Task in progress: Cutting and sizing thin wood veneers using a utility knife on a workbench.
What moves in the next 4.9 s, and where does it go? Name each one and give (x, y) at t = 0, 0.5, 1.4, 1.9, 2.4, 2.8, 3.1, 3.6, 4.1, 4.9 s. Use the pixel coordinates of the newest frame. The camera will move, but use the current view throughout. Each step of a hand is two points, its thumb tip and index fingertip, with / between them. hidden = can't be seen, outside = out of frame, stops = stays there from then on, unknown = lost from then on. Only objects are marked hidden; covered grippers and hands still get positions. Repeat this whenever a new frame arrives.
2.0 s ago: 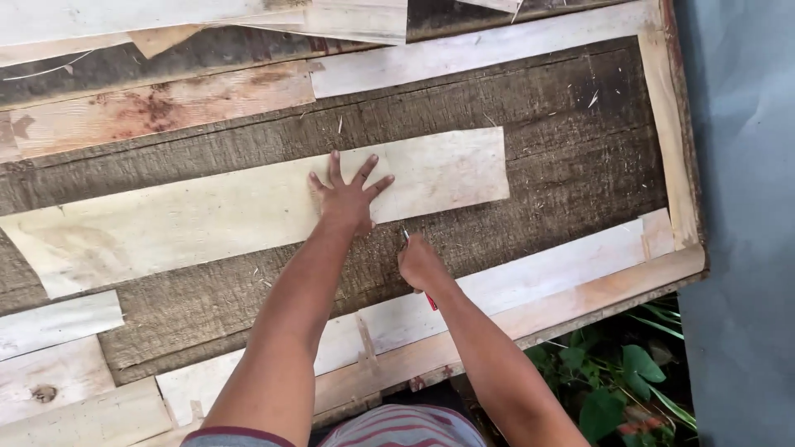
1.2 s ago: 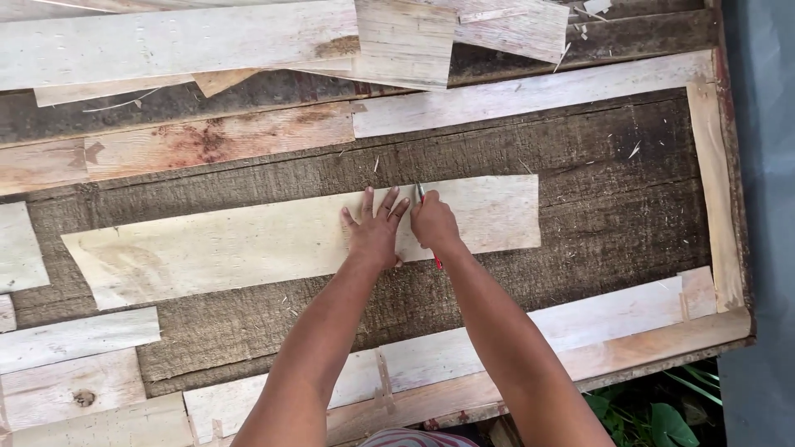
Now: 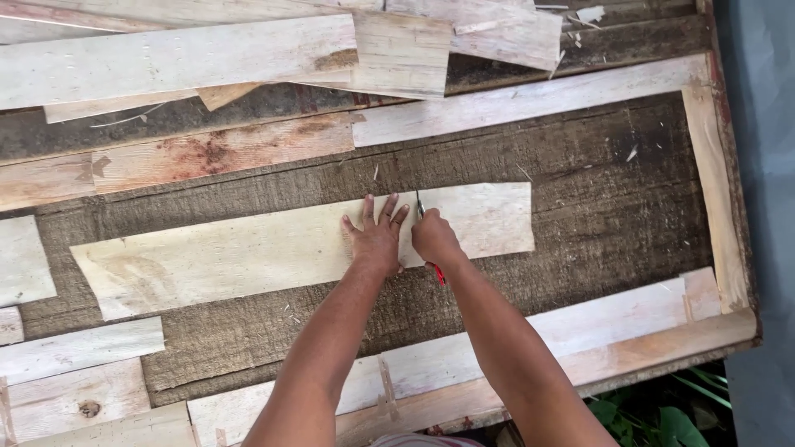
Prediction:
red utility knife: (430, 241) (463, 290) (489, 285) (484, 269) (478, 265) (472, 262) (491, 268) (499, 251) (515, 228) (442, 259)
long pale veneer strip: (304, 246) (251, 253) (255, 252) (253, 250) (250, 250) (250, 250) (249, 250) (247, 250) (247, 250) (257, 250)
short pale veneer piece: hidden (476, 219) (476, 219) (478, 216) (482, 205) (462, 209) (501, 217) (507, 199) (469, 175) (472, 184)
left hand: (398, 273)/(404, 209) (403, 277)/(406, 214) (420, 274)/(425, 227) (421, 273)/(422, 228) (419, 264)/(421, 220) (416, 262)/(420, 223) (419, 266)/(418, 225) (456, 218)/(438, 182) (419, 177)/(420, 188) (356, 225)/(344, 192)
right hand: (414, 227)/(420, 231) (454, 264)/(458, 272) (501, 260)/(499, 268) (484, 246)/(487, 252) (476, 233)/(479, 236) (448, 243)/(458, 249) (500, 234)/(502, 241) (511, 219)/(513, 218) (517, 200)/(527, 197) (421, 244)/(429, 243)

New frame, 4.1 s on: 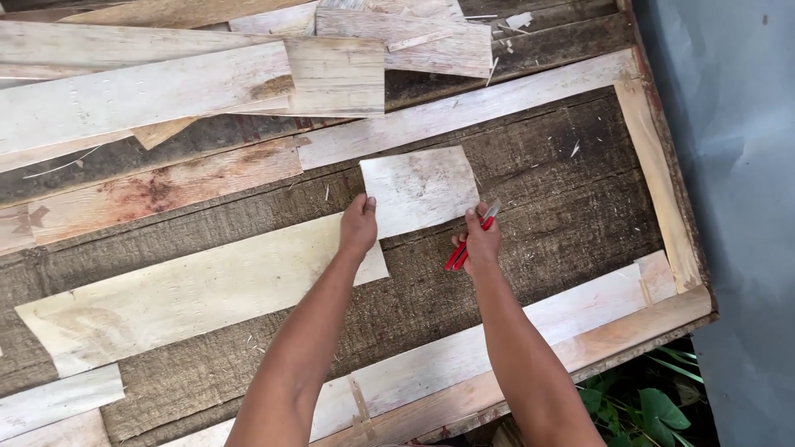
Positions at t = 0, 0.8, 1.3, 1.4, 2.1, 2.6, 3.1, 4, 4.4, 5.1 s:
red utility knife: (472, 237) (403, 276) (396, 278) (396, 275) (389, 280) (382, 286) (383, 291) (411, 287) (417, 293) (334, 299)
long pale veneer strip: (205, 291) (214, 290) (214, 292) (213, 290) (212, 284) (202, 284) (192, 291) (283, 286) (287, 276) (272, 283)
left hand: (373, 198)/(376, 208) (315, 252)/(299, 221) (317, 249)/(312, 222) (312, 244)/(305, 215) (127, 359)/(102, 347) (73, 345)/(63, 336) (12, 344)/(38, 346) (126, 334)/(104, 314) (136, 326)/(108, 310) (188, 338)/(135, 293)
right hand: (469, 210)/(480, 205) (381, 264)/(390, 261) (373, 271)/(385, 263) (375, 265)/(387, 257) (368, 271)/(386, 257) (373, 266)/(380, 264) (375, 271)/(386, 266) (447, 265)/(431, 257) (428, 263)/(418, 265) (310, 303)/(332, 279)

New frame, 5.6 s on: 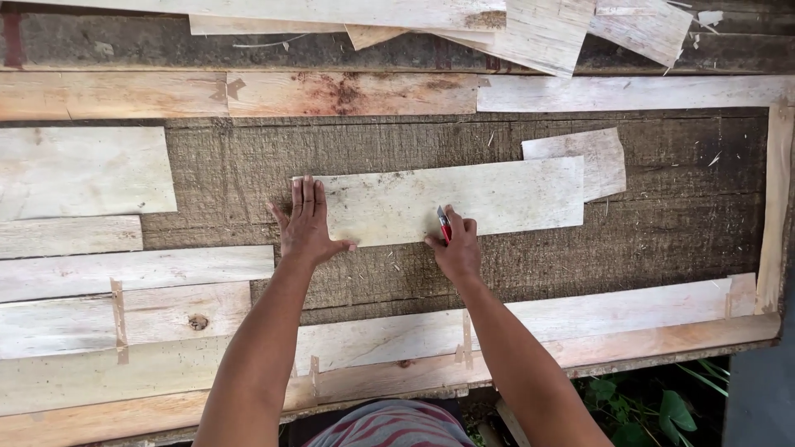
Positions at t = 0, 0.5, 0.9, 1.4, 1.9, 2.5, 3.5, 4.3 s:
red utility knife: (446, 228) (449, 224) (436, 218) (440, 217) (448, 223) (429, 252) (418, 235) (406, 215)
left hand: (354, 243)/(318, 181) (353, 238)/(323, 179) (363, 242)/(338, 180) (371, 236)/(346, 177) (402, 233)/(386, 176) (405, 233)/(389, 179) (392, 236)/(378, 180) (386, 239)/(376, 179)
right hand: (426, 239)/(448, 211) (431, 232)/(452, 203) (416, 230)/(440, 194) (422, 225)/(444, 192) (435, 227)/(453, 200) (420, 259)/(430, 230) (408, 235)/(417, 221) (390, 195)/(401, 200)

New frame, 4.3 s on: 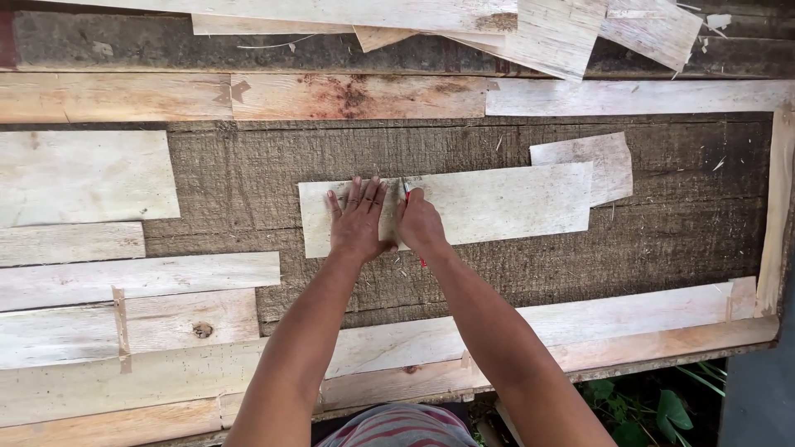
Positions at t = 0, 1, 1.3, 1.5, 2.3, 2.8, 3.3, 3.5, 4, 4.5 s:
red utility knife: (414, 222) (417, 270) (414, 228) (411, 223) (414, 234) (417, 271) (411, 223) (412, 224) (414, 238) (420, 264)
right hand: (398, 203)/(409, 207) (401, 251)/(406, 255) (404, 204)/(411, 213) (399, 199)/(406, 206) (400, 211)/(406, 218) (403, 255)/(409, 255) (397, 197)/(404, 206) (399, 198)/(405, 205) (395, 221)/(404, 227) (409, 242)/(412, 251)

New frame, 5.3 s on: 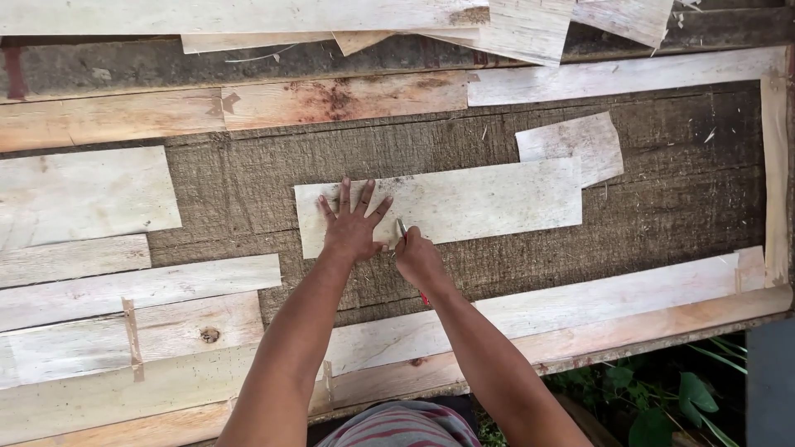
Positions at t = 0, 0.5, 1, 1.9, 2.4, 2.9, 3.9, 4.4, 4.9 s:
red utility knife: (412, 262) (409, 264) (407, 265) (420, 302) (408, 266) (412, 276) (409, 288) (411, 296) (418, 273)
right hand: (400, 239)/(403, 245) (399, 239)/(403, 246) (394, 244)/(399, 247) (410, 274)/(413, 279) (394, 249)/(401, 251) (396, 261)/(401, 260) (395, 274)/(405, 269) (397, 281)/(410, 271) (407, 254)/(412, 254)

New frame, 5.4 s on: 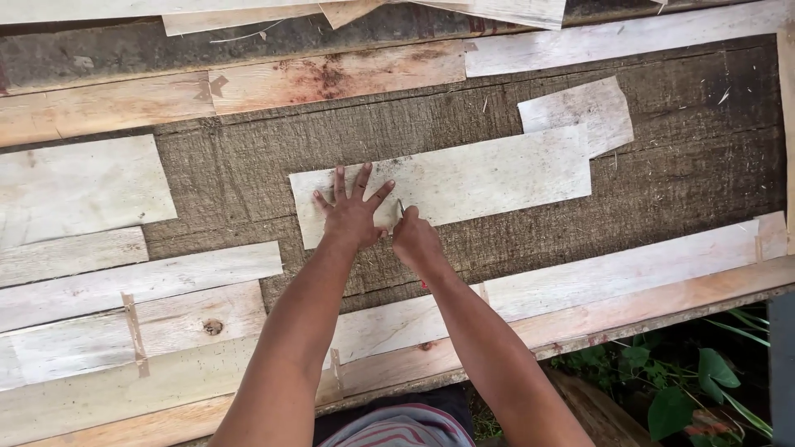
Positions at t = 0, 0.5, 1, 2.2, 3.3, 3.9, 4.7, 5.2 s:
red utility knife: (412, 245) (414, 261) (420, 268) (425, 280) (415, 285) (463, 254) (450, 273) (474, 266)
long pale veneer strip: (442, 185) (443, 185) (443, 187) (438, 194) (438, 191) (444, 187) (452, 208) (510, 183)
left hand: (386, 233)/(390, 184) (386, 233)/(388, 185) (388, 232)/(390, 184) (388, 241)/(390, 189) (386, 244)/(389, 188) (342, 202)/(300, 173) (298, 231)/(304, 230) (320, 241)/(330, 242)
right hand: (397, 222)/(403, 226) (397, 243)/(401, 246) (401, 261)/(405, 262) (409, 257)/(414, 258) (403, 263)/(405, 260) (460, 229)/(469, 233) (475, 219)/(452, 219) (488, 217)/(473, 219)

